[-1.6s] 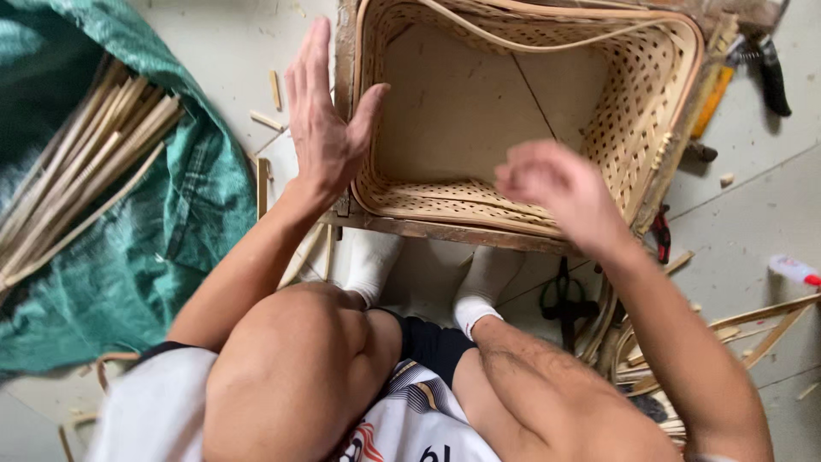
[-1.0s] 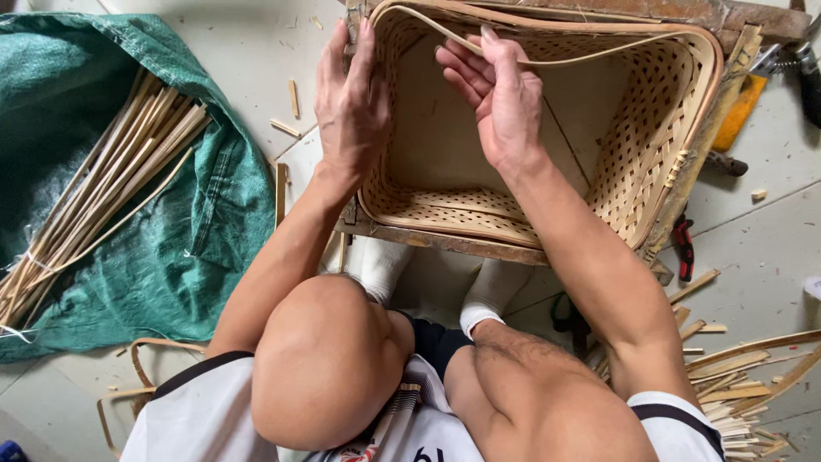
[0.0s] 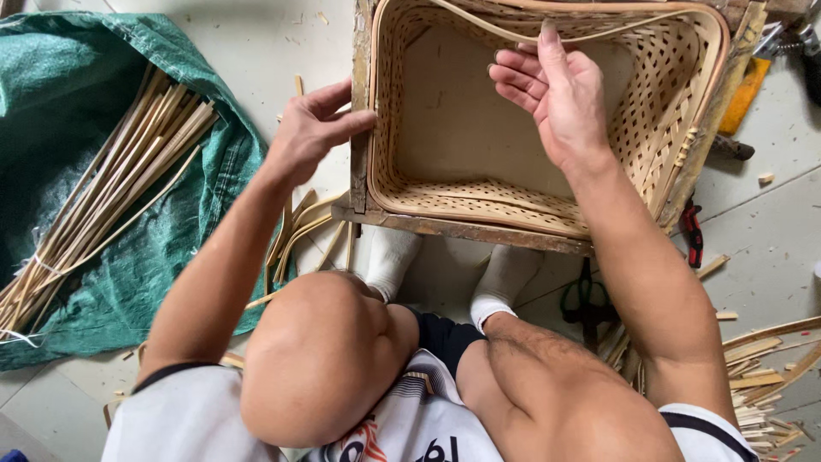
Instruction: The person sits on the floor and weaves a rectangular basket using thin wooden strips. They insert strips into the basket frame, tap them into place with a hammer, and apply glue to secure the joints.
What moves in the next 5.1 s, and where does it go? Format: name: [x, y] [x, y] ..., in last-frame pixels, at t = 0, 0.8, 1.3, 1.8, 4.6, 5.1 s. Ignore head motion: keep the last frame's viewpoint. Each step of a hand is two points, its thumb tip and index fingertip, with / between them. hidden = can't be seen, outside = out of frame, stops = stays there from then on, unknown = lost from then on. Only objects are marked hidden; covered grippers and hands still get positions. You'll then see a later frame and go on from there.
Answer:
woven basket in wooden frame: [539, 113] [541, 103] [538, 100] [524, 110] [488, 105] [491, 103]
left hand: [363, 115]/[362, 78] [363, 127]/[365, 104] [358, 61]/[345, 38] [615, 58]/outside [573, 25]/outside [569, 20]/outside
right hand: [551, 30]/[518, 48] [354, 81]/[372, 84] [499, 169]/[503, 161] [482, 235]/[491, 218] [644, 107]/[737, 68] [676, 48]/[693, 48]

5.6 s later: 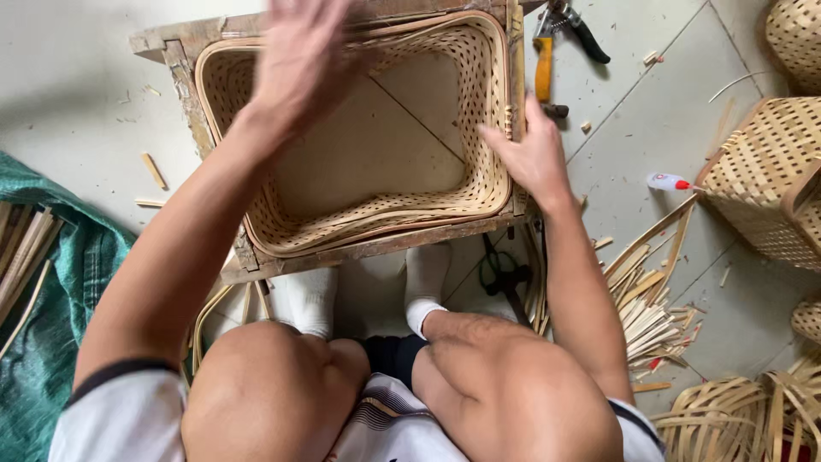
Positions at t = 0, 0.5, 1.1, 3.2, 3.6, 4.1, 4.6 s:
woven basket in wooden frame: [366, 135] [361, 147] [378, 144] [369, 137] [370, 145] [379, 123] [373, 115]
curved bamboo strip: hidden hidden hidden hidden [385, 79] [365, 106] [361, 93]
left hand: [365, 46]/outside [253, 201]/[205, 176] [143, 265]/[130, 243] [267, 193]/[209, 172] [251, 182]/[200, 162] [239, 187]/[172, 164] [230, 193]/[193, 153]
right hand: [480, 125]/[527, 86] [492, 131]/[503, 124] [496, 163]/[512, 142] unknown

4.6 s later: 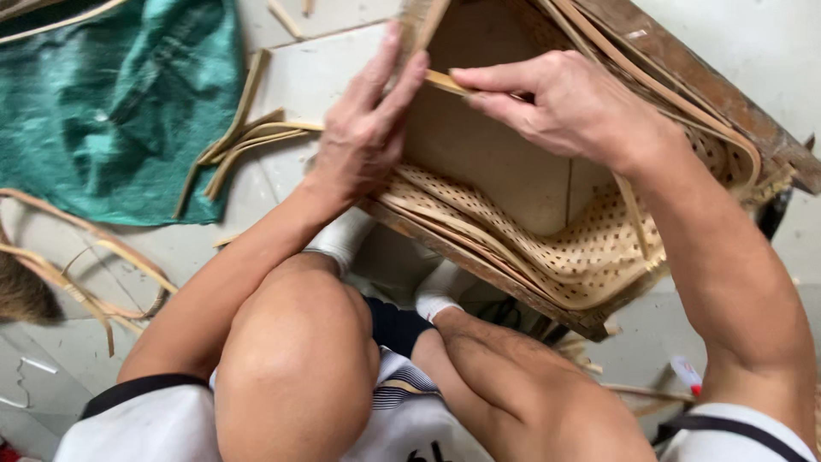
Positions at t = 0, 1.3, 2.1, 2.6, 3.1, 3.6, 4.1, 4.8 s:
woven basket in wooden frame: [552, 148] [553, 184] [538, 173] [572, 166] [566, 171] [517, 172] [520, 168] [520, 158]
curved bamboo strip: [552, 115] [631, 128] stops
curved bamboo strip: hidden hidden [576, 142] [540, 175] [545, 163] [605, 191] stops
left hand: [401, 111]/[427, 62] [406, 173]/[383, 118] [430, 150]/[415, 100] [413, 148]/[443, 117] [421, 142]/[404, 88] [433, 161]/[439, 136] [497, 269]/[498, 245] [497, 296]/[545, 265]
right hand: [479, 109]/[463, 81] [607, 161]/[603, 154] [551, 142]/[549, 101] [486, 162]/[467, 132] [479, 148]/[465, 123] [647, 377]/[636, 376] [542, 347]/[551, 347] [503, 343]/[524, 341]

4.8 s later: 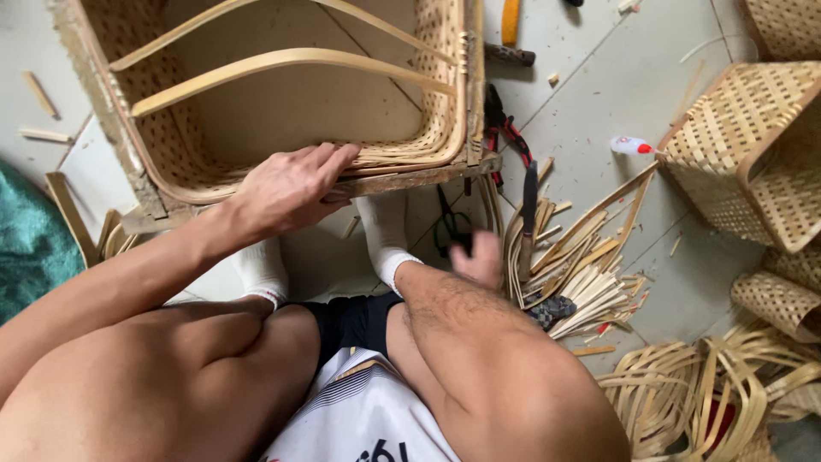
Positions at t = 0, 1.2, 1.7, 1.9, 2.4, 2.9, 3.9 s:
woven basket in wooden frame: [289, 77] hidden hidden hidden [321, 41] [239, 46] [327, 34]
right hand: [463, 245]/[479, 229] [444, 169]/[449, 157] [437, 168]/[442, 155] [444, 169]/[449, 158] [461, 231]/[468, 214] [505, 214]/[510, 206] [302, 152]/[311, 117]

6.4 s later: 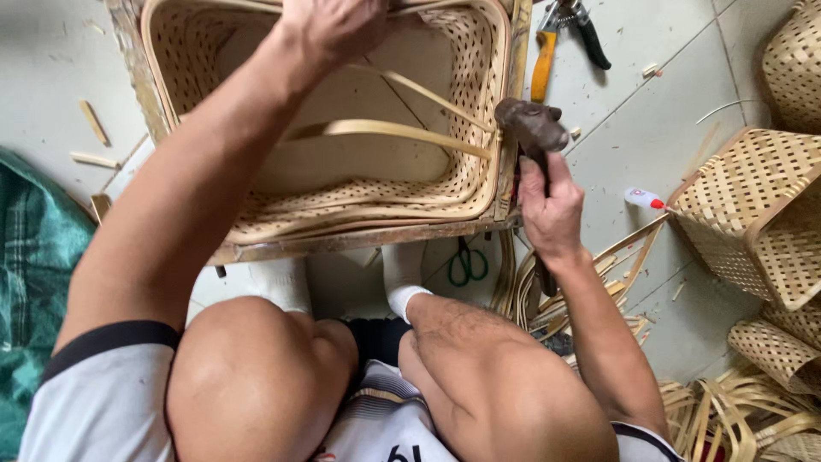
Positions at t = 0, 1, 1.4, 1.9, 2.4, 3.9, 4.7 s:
woven basket in wooden frame: [333, 115] [356, 122] [382, 116] [319, 92] [356, 98] [351, 112] [351, 112]
curved bamboo strip: [74, 294] [74, 294] [74, 294] [74, 294] [74, 294] [74, 294] [117, 301]
dark hammer: [539, 167] [478, 29] [223, 3] [183, 61] [222, 119] hidden hidden
left hand: [401, 13]/outside [392, 39]/outside [378, 53]/[349, 6] [314, 146]/[294, 99] [233, 182]/[153, 144] [374, 178]/[366, 103] [104, 305]/[88, 304]
right hand: [530, 164]/[530, 144] [430, 16]/outside [168, 15]/outside [128, 83]/[107, 39] [195, 139]/[173, 103] [542, 293]/[542, 281] [485, 207]/[485, 195]

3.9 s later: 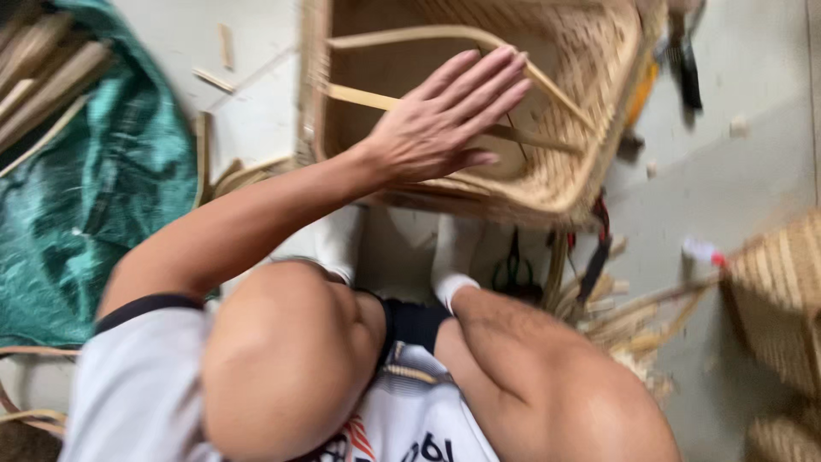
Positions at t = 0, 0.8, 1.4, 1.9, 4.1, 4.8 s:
woven basket in wooden frame: [475, 96] [475, 96] [475, 96] [456, 117] [481, 104] [481, 104]
curved bamboo strip: [203, 160] [198, 199] [514, 107] [571, 201] [581, 82] [581, 82]
left hand: [491, 156]/[521, 83] [183, 199]/[170, 193] [398, 184]/[412, 150] [467, 233]/[483, 208] unknown
right hand: [592, 323]/[594, 312] [585, 216]/[589, 204] [484, 127]/[526, 64] [666, 81]/[661, 57] [642, 113]/[650, 85] [530, 108]/[524, 76]

